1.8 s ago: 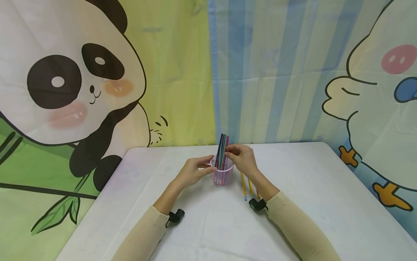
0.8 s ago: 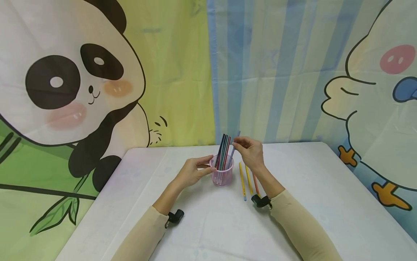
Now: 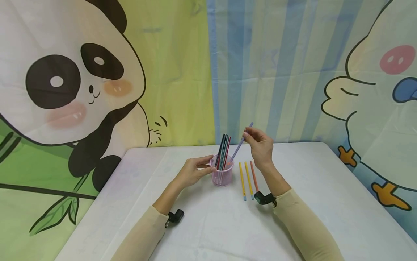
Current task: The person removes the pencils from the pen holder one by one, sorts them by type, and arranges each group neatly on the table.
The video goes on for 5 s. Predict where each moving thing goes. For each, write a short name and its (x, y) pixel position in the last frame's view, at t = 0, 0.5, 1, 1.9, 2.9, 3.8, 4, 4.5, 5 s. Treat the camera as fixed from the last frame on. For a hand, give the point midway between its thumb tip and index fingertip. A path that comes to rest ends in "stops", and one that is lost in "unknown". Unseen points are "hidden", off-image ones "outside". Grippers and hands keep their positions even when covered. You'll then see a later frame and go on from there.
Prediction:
purple pencil with pink eraser: (241, 143) (248, 144) (253, 148) (260, 159) (262, 171) (263, 175) (263, 177) (263, 178) (263, 180)
right hand: (243, 131) (250, 130) (252, 134) (255, 145) (255, 158) (256, 162) (256, 163) (255, 166) (254, 169)

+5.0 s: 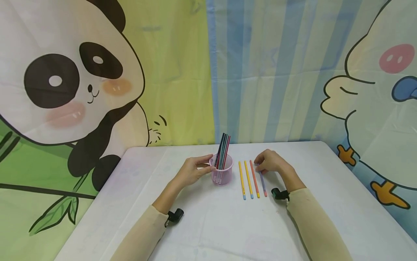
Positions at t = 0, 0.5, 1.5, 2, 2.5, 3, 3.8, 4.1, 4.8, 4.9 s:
left hand: (213, 163) (213, 163) (213, 163) (210, 157) (211, 149) (215, 141) (219, 146) (220, 148) (222, 150) (222, 151)
right hand: (254, 168) (255, 169) (238, 160) (230, 162) stops

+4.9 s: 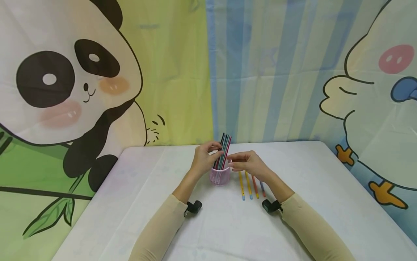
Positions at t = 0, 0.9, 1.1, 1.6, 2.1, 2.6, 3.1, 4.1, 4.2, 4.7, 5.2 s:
black striped pencil: (218, 154) (216, 154) (216, 154) (215, 154) (213, 151) (212, 146) (201, 134) (196, 152) (197, 155) (198, 168) (196, 172)
left hand: (221, 151) (219, 150) (219, 149) (216, 148) (214, 145) (211, 139) (200, 129) (197, 144) (198, 146) (202, 160) (200, 164)

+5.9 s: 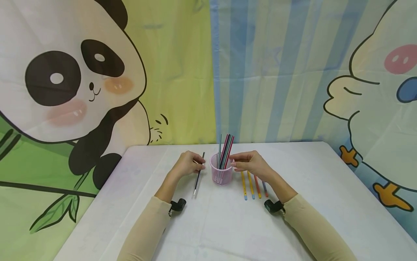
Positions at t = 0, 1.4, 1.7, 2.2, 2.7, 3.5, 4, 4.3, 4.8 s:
left hand: (203, 166) (203, 172) (203, 172) (203, 173) (203, 173) (201, 172) (201, 165) (205, 153) (209, 143)

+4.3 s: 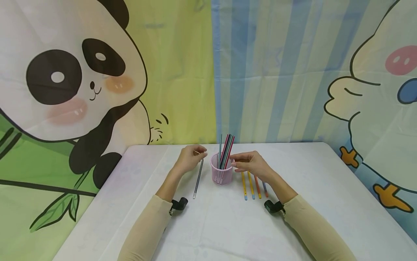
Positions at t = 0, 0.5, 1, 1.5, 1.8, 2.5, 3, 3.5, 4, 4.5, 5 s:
teal striped pencil: (221, 155) (221, 155) (221, 155) (221, 155) (221, 155) (220, 155) (218, 155) (218, 154) (217, 151) (215, 147) (208, 141)
left hand: (205, 153) (210, 143) (215, 144) (220, 148) (220, 148) (220, 149) (219, 148) (219, 147) (218, 145) (214, 140) (206, 133)

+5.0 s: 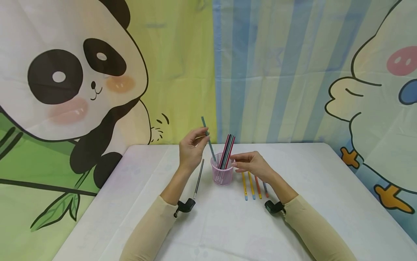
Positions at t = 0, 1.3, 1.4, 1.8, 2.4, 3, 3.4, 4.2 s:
teal striped pencil: (209, 141) (193, 152) (193, 155) (191, 163) (191, 170) (192, 172) (191, 175) (192, 177)
left hand: (207, 133) (195, 142) (195, 144) (195, 153) (194, 160) (195, 162) (195, 165) (196, 168)

